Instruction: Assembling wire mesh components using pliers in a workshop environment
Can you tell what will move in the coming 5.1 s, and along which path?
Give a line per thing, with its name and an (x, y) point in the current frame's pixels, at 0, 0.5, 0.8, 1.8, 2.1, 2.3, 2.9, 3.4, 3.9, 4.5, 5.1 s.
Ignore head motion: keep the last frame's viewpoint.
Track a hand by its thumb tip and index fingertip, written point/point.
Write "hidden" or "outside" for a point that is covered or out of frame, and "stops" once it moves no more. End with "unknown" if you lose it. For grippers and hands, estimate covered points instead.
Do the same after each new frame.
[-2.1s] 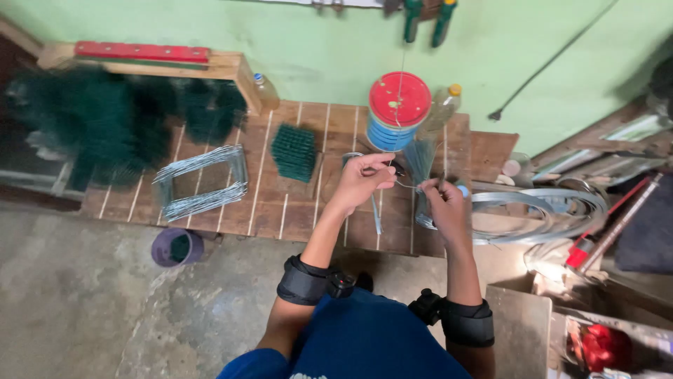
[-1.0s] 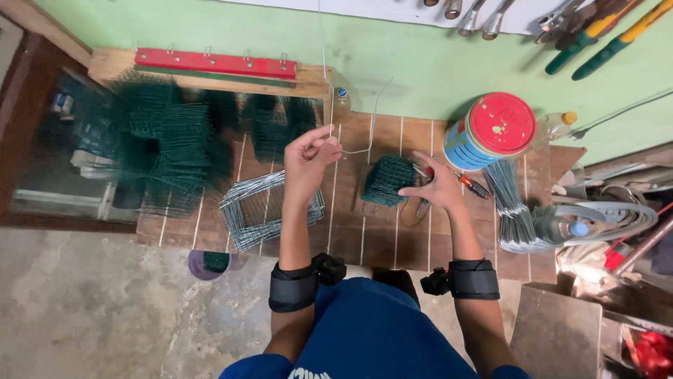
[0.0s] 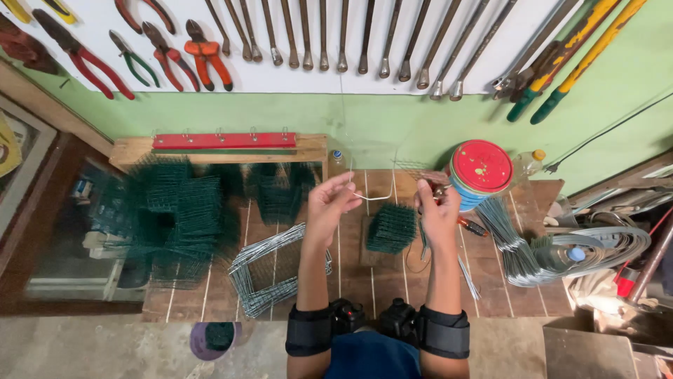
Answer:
bent silver wire frame: (363, 196) (353, 190) (352, 188) (365, 195) (372, 194) (376, 188) (375, 188) (365, 193) (362, 198) (366, 194) (364, 201)
red-handled pliers: (437, 194) (398, 185) (401, 193) (413, 186) (411, 186) (406, 185) (408, 185) (405, 183) (400, 184) (404, 192) (400, 193)
small wire mesh piece: (414, 173) (388, 176) (371, 167) (379, 171) (374, 165) (370, 163) (367, 167) (355, 174) (353, 178) stops
left hand: (352, 187)/(353, 174) (341, 176)/(345, 163) (338, 175)/(343, 159) (351, 181)/(359, 168) (342, 171)/(357, 156) (374, 185)/(350, 149) (370, 193)/(359, 157) (356, 201)/(352, 165) (354, 209)/(353, 171) (359, 199)/(345, 164) (355, 207)/(342, 164)
right hand: (418, 182)/(421, 178) (398, 180)/(394, 169) (390, 185)/(381, 173) (396, 176)/(393, 174) (395, 176)/(393, 176) (391, 176)/(389, 177) (397, 174)/(390, 171) (392, 174)/(383, 171) (383, 181)/(376, 177) (385, 183)/(381, 171) (386, 193)/(381, 183)

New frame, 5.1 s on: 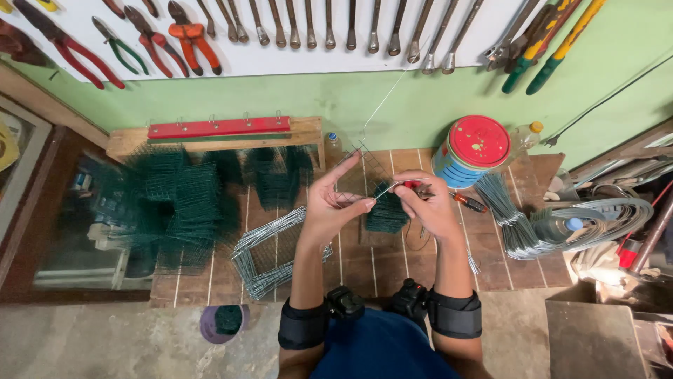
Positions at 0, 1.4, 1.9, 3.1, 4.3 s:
red-handled pliers: (416, 188) (430, 192) (425, 183) stops
left hand: (369, 203)/(356, 156) (374, 214)/(367, 160) (371, 215)/(366, 160) (370, 214)/(369, 162) (375, 198)/(366, 155)
right hand: (402, 188)/(396, 176) (407, 206)/(403, 187) (403, 206)/(402, 191) (404, 205)/(402, 194) (402, 186)/(403, 177)

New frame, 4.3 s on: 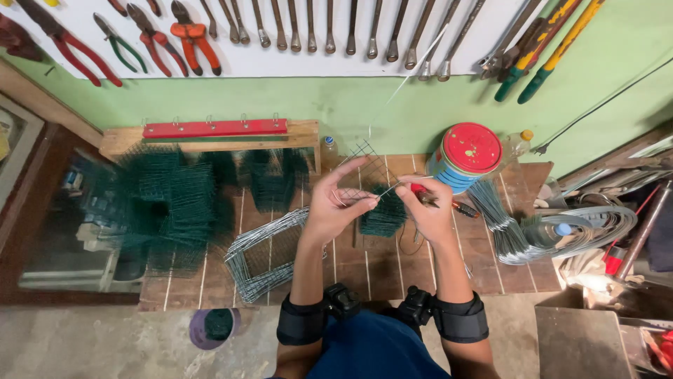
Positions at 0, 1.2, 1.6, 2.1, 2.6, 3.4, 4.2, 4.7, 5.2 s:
bent silver wire frame: (382, 194) (383, 192) (383, 193) (383, 196) (377, 194) (377, 197) (371, 197) (367, 201) (366, 200)
red-handled pliers: (422, 193) (415, 189) (414, 186) (413, 190) (406, 196) (403, 201) (396, 199) (412, 185) (413, 170)
left hand: (372, 203)/(364, 160) (374, 197)/(362, 155) (376, 199)/(365, 159) (375, 202)/(364, 160) (368, 201)/(352, 161) (367, 203)/(354, 163) (361, 204)/(349, 160) (356, 205)/(353, 163) (357, 203)/(358, 167)
right hand: (398, 191)/(399, 183) (399, 182)/(402, 182) (400, 180)/(399, 181) (399, 182)/(397, 185) (405, 193)/(403, 183) (392, 195)/(392, 193) (387, 194)/(388, 194) (387, 195)/(389, 189) (386, 194)/(392, 181)

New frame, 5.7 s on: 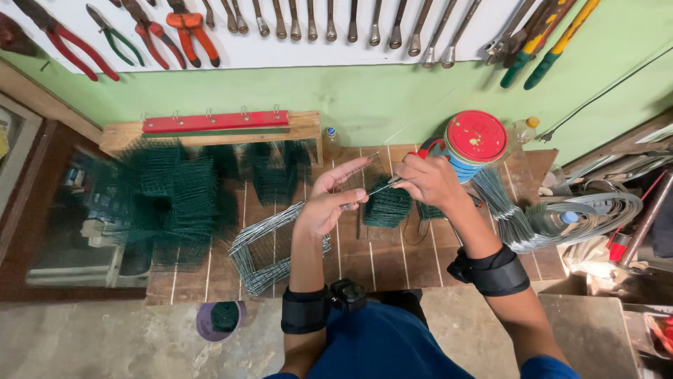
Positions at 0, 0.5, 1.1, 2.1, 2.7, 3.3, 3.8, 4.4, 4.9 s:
bent silver wire frame: (371, 193) (373, 195) (370, 185) (375, 179) (373, 180) (362, 169) (368, 175) (377, 182) (379, 183)
red-handled pliers: (419, 158) (421, 153) (416, 145) (398, 175) (395, 176) (401, 186) (399, 187) stops
small wire mesh piece: (362, 175) (365, 177) (355, 169) (358, 174) (355, 174) (336, 168) (349, 171) (361, 179) (363, 180)
left hand: (362, 195)/(365, 161) (363, 196)/(368, 163) (361, 188)/(350, 148) (369, 186)/(359, 167) (367, 187)/(357, 168) (353, 178)/(336, 158) (362, 181)/(354, 166) (372, 189)/(365, 176) (372, 190)/(365, 178)
right hand: (393, 186)/(398, 170) (397, 183)/(402, 168) (387, 187)/(392, 165) (394, 172)/(394, 179) (391, 173)/(393, 185) (393, 188)/(385, 174) (394, 190)/(387, 182) stops

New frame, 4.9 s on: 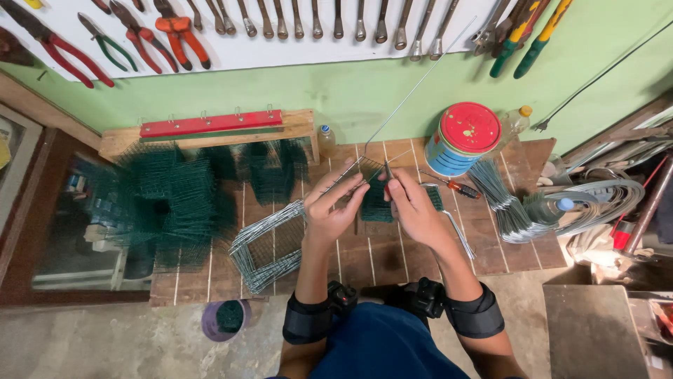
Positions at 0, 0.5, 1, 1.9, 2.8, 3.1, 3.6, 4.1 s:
small wire mesh piece: (355, 177) (358, 177) (346, 175) (344, 177) (343, 175) stops
left hand: (365, 187)/(358, 175) (366, 187)/(359, 174) (360, 188)/(347, 168) (357, 190)/(346, 174) stops

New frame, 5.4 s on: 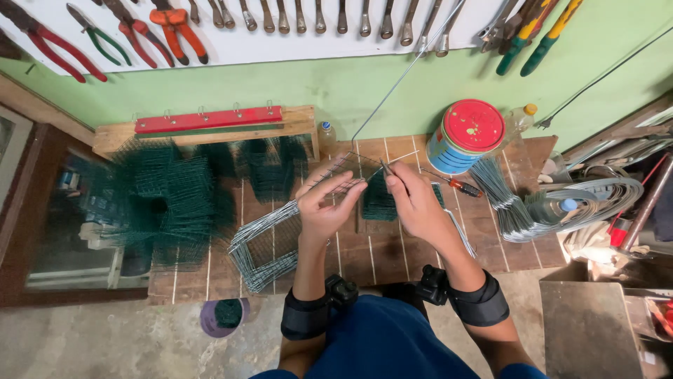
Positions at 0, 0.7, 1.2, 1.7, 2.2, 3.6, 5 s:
bent silver wire frame: (369, 179) (377, 187) (369, 184) (379, 189) (382, 190) (376, 187) (377, 183)
red-handled pliers: (392, 176) (405, 185) (418, 192) (423, 196) (422, 198) (417, 191) (417, 182)
left hand: (360, 185)/(349, 171) (367, 194)/(353, 173) (358, 190)/(341, 168) (368, 196)/(352, 176) (371, 196)/(354, 175) (366, 194)/(348, 169) (368, 191)/(349, 165)

